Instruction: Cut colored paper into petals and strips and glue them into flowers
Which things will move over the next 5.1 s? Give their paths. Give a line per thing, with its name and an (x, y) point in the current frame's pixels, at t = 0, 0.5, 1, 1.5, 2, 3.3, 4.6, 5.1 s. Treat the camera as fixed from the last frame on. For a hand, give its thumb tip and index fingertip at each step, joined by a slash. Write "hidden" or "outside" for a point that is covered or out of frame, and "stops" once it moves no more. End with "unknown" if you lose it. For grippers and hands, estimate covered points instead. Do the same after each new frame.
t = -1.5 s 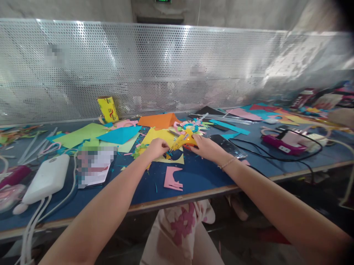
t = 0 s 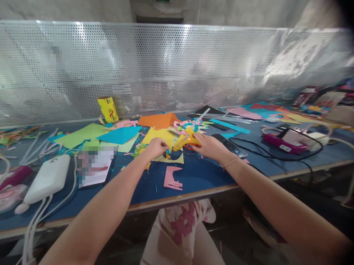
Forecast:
yellow hot glue gun: (185, 139) (223, 127) (234, 133) stops
small blue paper flower: (169, 152) (168, 143) (165, 131) (170, 129) (175, 124) (171, 126) (163, 133) (163, 133)
green and yellow paper flower: (141, 149) (141, 149) (141, 149) (141, 149) hidden (159, 141) (163, 143) (163, 142)
left hand: (168, 148)/(168, 151) (168, 140)/(167, 140) (163, 136)/(164, 133) (147, 139)/(152, 138) unknown
right hand: (191, 145)/(194, 141) (217, 133)/(228, 130) (165, 135)/(162, 137) (171, 129)/(171, 130) (177, 122)/(177, 122) (172, 124)/(172, 124) (168, 135)/(170, 133) (169, 135)/(168, 134)

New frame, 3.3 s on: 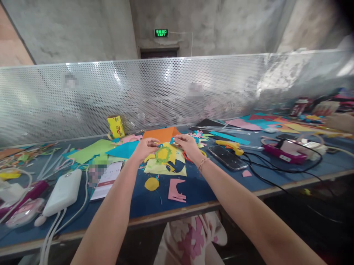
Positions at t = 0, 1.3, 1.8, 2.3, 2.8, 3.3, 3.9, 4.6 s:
small blue paper flower: (173, 141) (166, 147) stops
left hand: (160, 149)/(160, 143) (169, 152)/(166, 148) (170, 152)/(166, 148) (170, 151)/(167, 148) (168, 147)/(166, 145) (169, 146)/(167, 144) (171, 147)/(169, 146) (171, 149)/(169, 150)
right hand: (173, 139)/(174, 139) (171, 149)/(172, 147) (171, 149)/(170, 147) (172, 148)/(169, 147) (170, 144)/(170, 146) (168, 148)/(167, 146) stops

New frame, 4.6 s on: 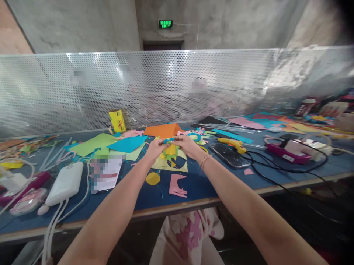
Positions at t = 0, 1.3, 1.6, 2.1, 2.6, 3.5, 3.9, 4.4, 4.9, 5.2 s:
green and yellow paper flower: (170, 149) (169, 148) (170, 149) (169, 148) (166, 143) stops
left hand: (173, 145)/(171, 145) (171, 142)/(166, 138) (172, 144)/(166, 138) (169, 145)/(163, 137) (166, 143)/(164, 138) (170, 144)/(166, 142) stops

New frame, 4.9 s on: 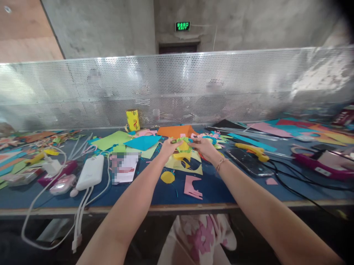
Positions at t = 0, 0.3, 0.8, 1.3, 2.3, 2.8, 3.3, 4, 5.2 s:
green and yellow paper flower: (183, 145) (182, 145) (183, 145) (171, 140) (185, 159) stops
bright yellow paper sheet: (182, 155) (182, 155) (182, 155) (182, 155) (180, 148) (180, 145) (179, 146) (179, 143) (186, 133)
left hand: (185, 142)/(180, 142) (185, 143)/(179, 144) (185, 143)/(179, 144) (169, 139)/(167, 139) unknown
right hand: (187, 145)/(188, 142) (186, 145)/(186, 142) (186, 146)/(185, 143) (192, 143)/(189, 145) (198, 150)/(197, 146) (195, 152)/(195, 148) (192, 153)/(193, 146) (192, 150)/(193, 146) (192, 142)/(192, 138)

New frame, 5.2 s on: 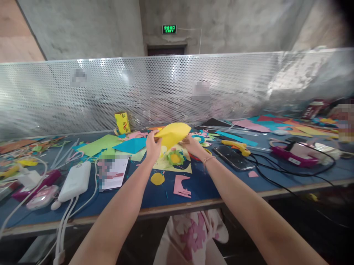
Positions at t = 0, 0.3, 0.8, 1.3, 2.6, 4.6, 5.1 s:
bright yellow paper sheet: (173, 134) (168, 136) (169, 136) (164, 129) (164, 123) (184, 147) (182, 159)
scissors with red and yellow handles: (195, 156) (195, 156) (194, 150) (181, 143) (182, 140) hidden hidden
left hand: (159, 139)/(159, 131) (156, 140)/(156, 133) (157, 141)/(157, 133) (153, 136)/(151, 129) (155, 132)/(150, 126) (161, 134)/(162, 139) (175, 141)/(175, 148)
right hand: (180, 142)/(180, 138) (198, 143)/(199, 142) (194, 145)/(191, 144) (179, 142)/(179, 142) (184, 134)/(179, 136) unknown

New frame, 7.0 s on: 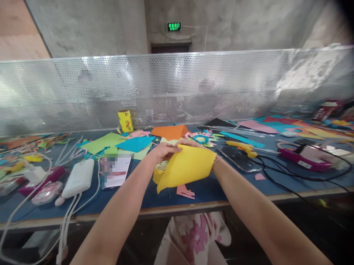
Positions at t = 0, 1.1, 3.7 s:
bright yellow paper sheet: (186, 166) (185, 165) (175, 150)
right hand: (183, 153)/(176, 147) (181, 147)/(180, 146) (182, 146)/(181, 141)

